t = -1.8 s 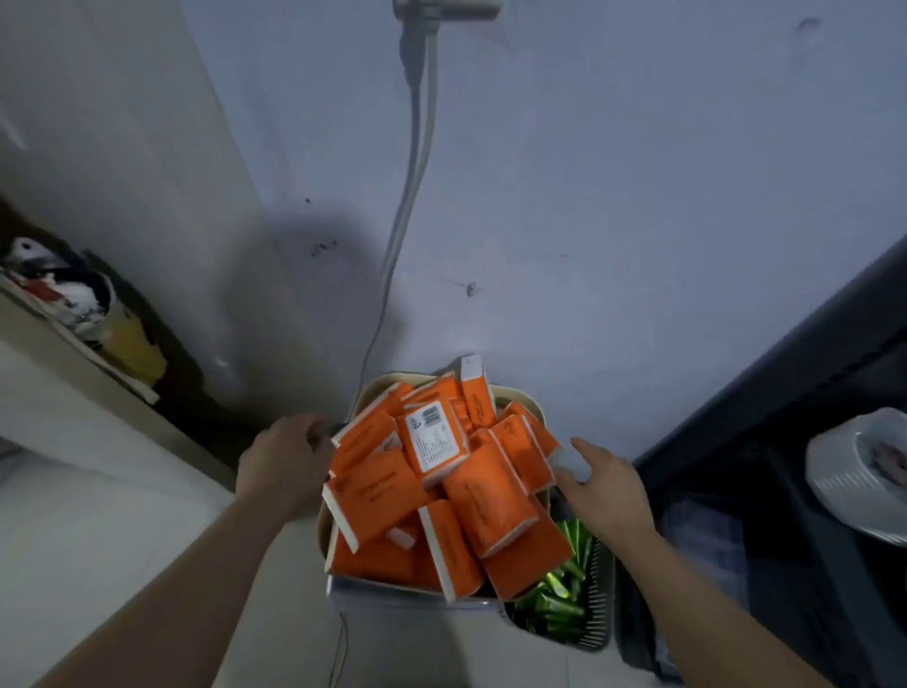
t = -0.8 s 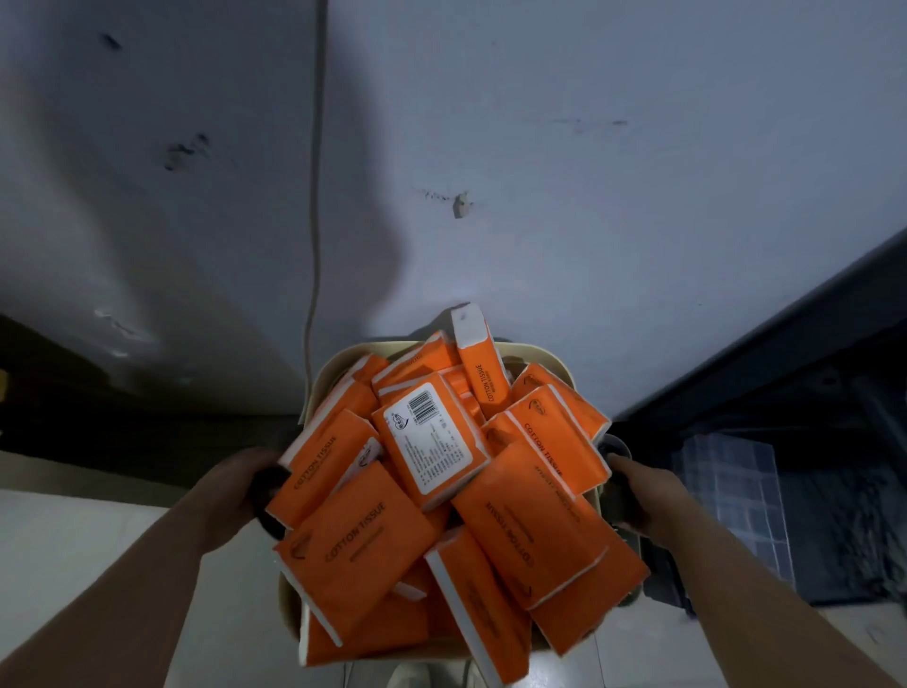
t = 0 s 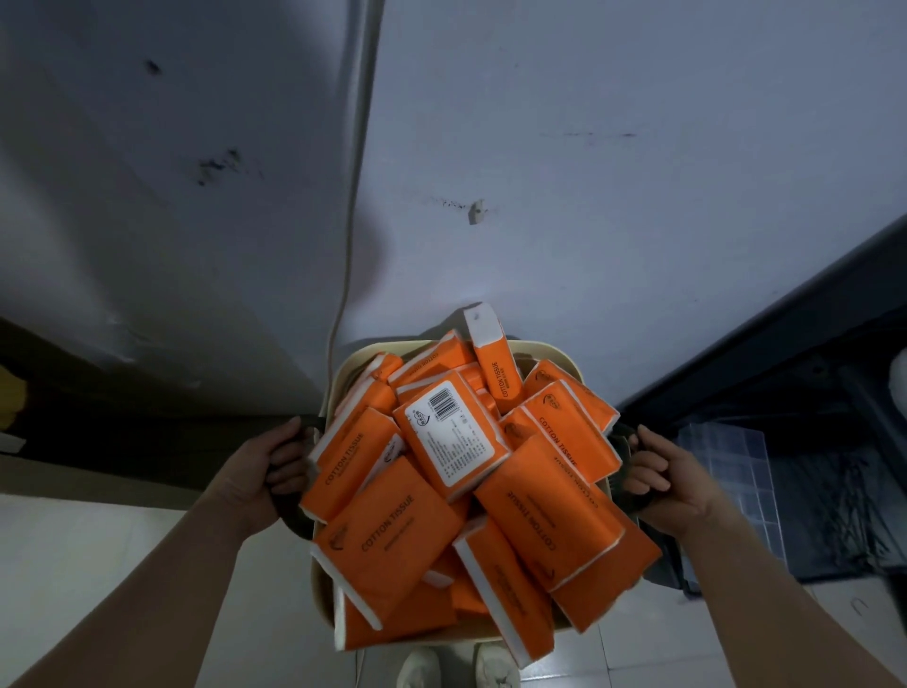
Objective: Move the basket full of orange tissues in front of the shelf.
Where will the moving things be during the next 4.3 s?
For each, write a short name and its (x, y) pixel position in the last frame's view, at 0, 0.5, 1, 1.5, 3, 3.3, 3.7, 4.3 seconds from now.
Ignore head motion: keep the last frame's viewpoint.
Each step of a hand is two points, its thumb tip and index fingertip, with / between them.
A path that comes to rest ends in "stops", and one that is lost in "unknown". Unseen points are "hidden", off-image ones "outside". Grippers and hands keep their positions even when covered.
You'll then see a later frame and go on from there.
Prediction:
cream plastic basket: (466, 496) (480, 539) outside outside hidden hidden hidden hidden
left hand: (303, 418)/(316, 435) (303, 428)/(305, 454) (427, 463)/(424, 505) outside unknown
right hand: (649, 431)/(638, 439) (689, 461)/(692, 479) outside unknown

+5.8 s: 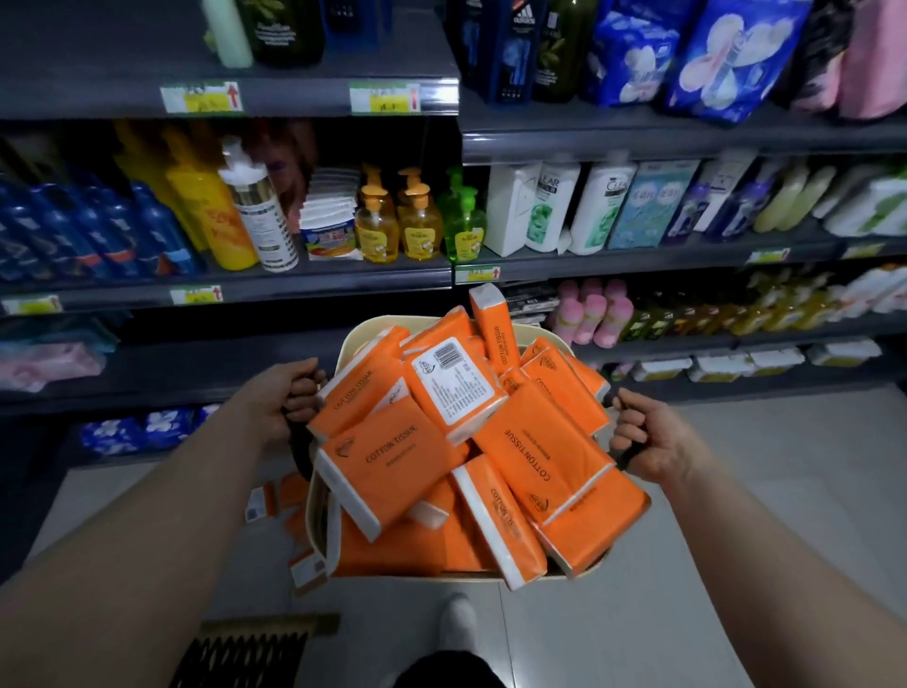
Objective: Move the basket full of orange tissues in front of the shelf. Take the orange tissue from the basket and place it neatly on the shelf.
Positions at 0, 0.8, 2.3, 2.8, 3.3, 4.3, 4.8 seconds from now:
cream plastic basket: (458, 448) (510, 397) (463, 482) (456, 490) (450, 494) (439, 500) (439, 500)
orange tissue pack: (385, 465) (385, 465) (385, 465) (385, 465) (385, 465) (385, 465) (352, 500)
orange tissue pack: (543, 448) (543, 448) (543, 448) (543, 448) (543, 448) (543, 448) (530, 514)
left hand: (320, 361)/(322, 378) (421, 308)/(421, 316) (445, 401)/(439, 407) (441, 417)/(435, 424) (439, 422)/(432, 429) (406, 457)/(410, 444) (415, 476)/(415, 448)
right hand: (615, 392)/(621, 404) (656, 394)/(658, 400) (544, 539)/(538, 540) (530, 540)/(524, 542) (523, 544)/(517, 548) (452, 521)/(474, 519) (459, 521)/(486, 516)

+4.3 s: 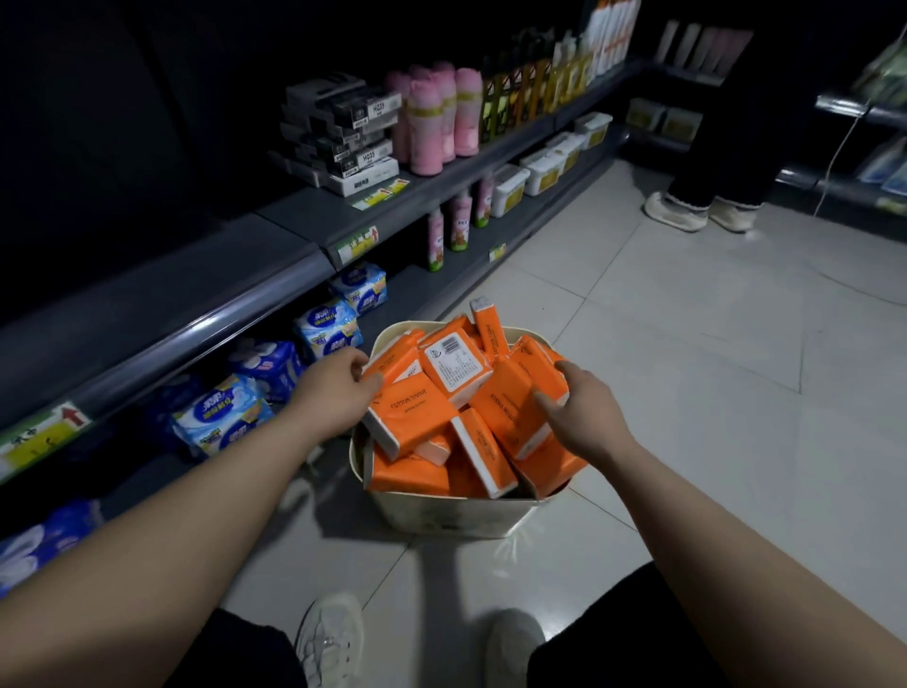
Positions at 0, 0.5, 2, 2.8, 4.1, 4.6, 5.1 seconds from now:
orange tissue pack: (410, 413) (412, 406) outside outside outside outside outside
orange tissue pack: (512, 406) (514, 406) outside outside outside outside outside
left hand: (381, 372)/(368, 358) (411, 406)/(372, 376) outside unknown
right hand: (535, 388)/(551, 366) (534, 389)/(555, 354) outside outside outside outside outside

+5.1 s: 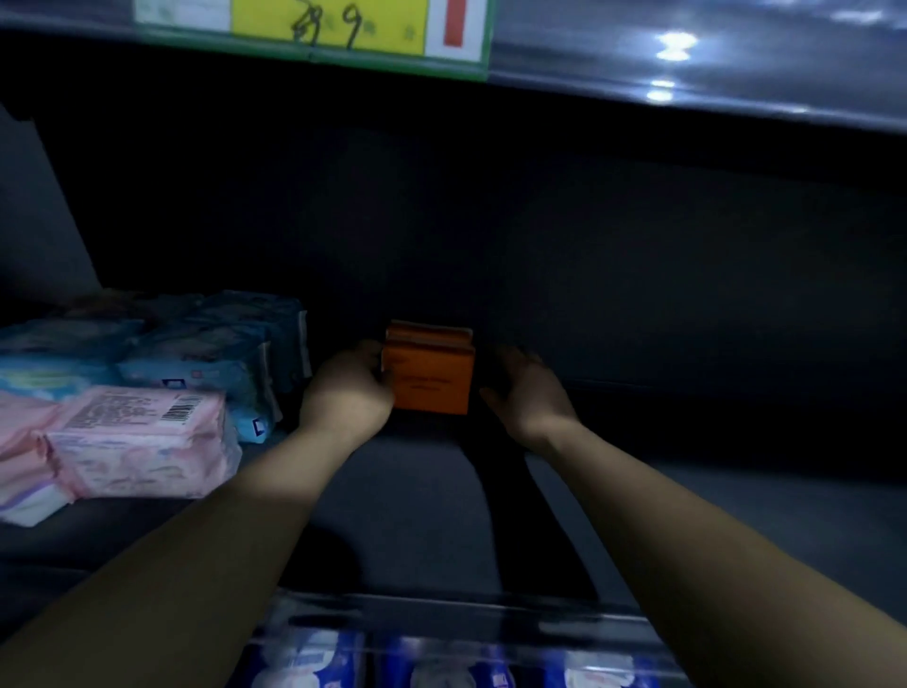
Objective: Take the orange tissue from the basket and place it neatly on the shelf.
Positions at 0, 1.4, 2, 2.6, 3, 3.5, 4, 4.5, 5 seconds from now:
orange tissue pack: hidden outside outside outside outside outside outside (418, 562) (434, 411)
orange tissue pack: hidden outside outside outside outside outside outside (694, 516) (587, 398)
left hand: (390, 366)/(387, 347) outside outside outside outside outside (555, 567)/(530, 548) (363, 512)/(324, 446) (403, 413)/(372, 373)
right hand: (483, 382)/(492, 340) outside outside outside outside outside outside/(836, 554) (665, 533)/(663, 501) (591, 402)/(614, 380)

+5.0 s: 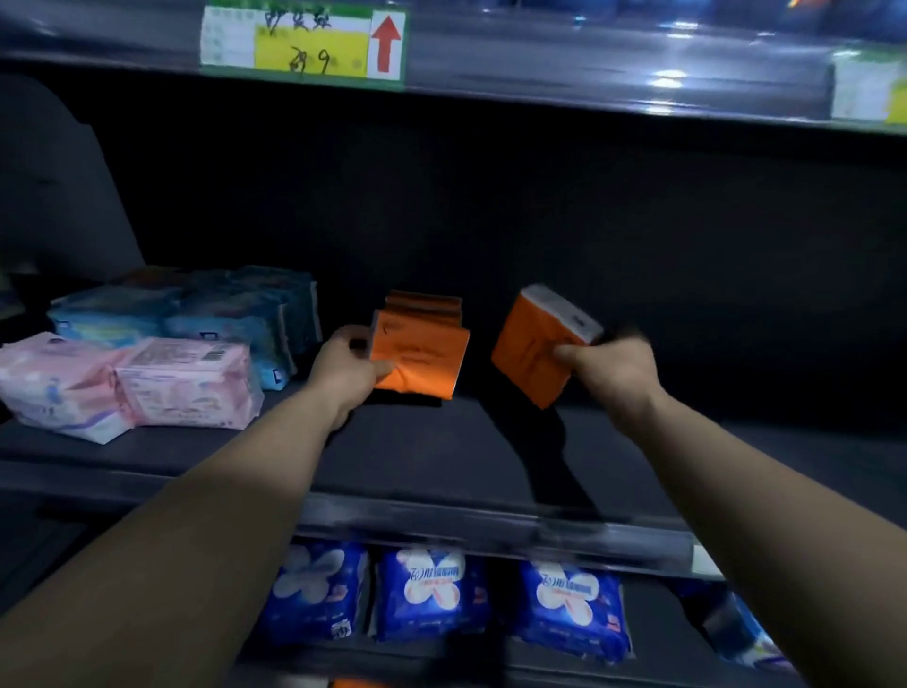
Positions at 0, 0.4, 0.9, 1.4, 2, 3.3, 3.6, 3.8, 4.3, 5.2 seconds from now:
orange tissue pack: (418, 355) (419, 348) (419, 346) (416, 330) stops
orange tissue pack: (546, 345) (539, 354) (523, 370) (427, 365) (410, 351) stops
left hand: (396, 361)/(371, 330) (395, 351)/(381, 335) (400, 352)/(385, 342) (346, 352)/(331, 334) (358, 384)/(342, 353) outside outside outside outside outside
right hand: (550, 349)/(573, 332) (539, 329)/(541, 329) (539, 378)/(537, 344) (444, 369)/(440, 330) (451, 363)/(458, 327) outside outside outside outside outside

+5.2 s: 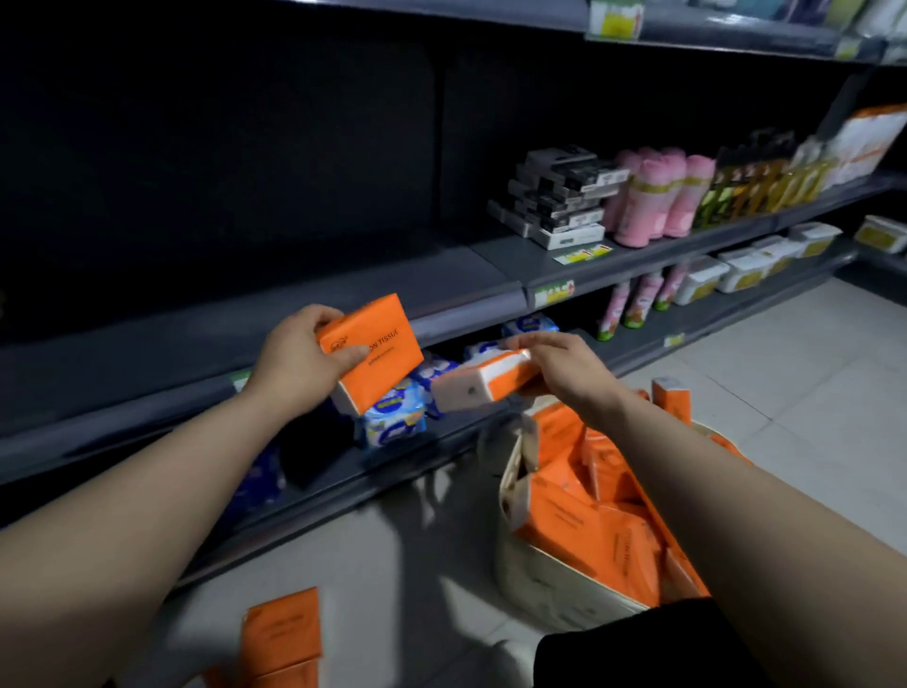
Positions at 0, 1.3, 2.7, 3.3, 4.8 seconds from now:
orange tissue pack: (370, 353) outside outside outside hidden
orange tissue pack: (485, 379) outside outside outside hidden
left hand: (367, 348)/(346, 319) outside outside outside (563, 425)/(545, 403)
right hand: (533, 358)/(504, 349) (44, 296)/(81, 282) outside outside (656, 443)/(655, 401)

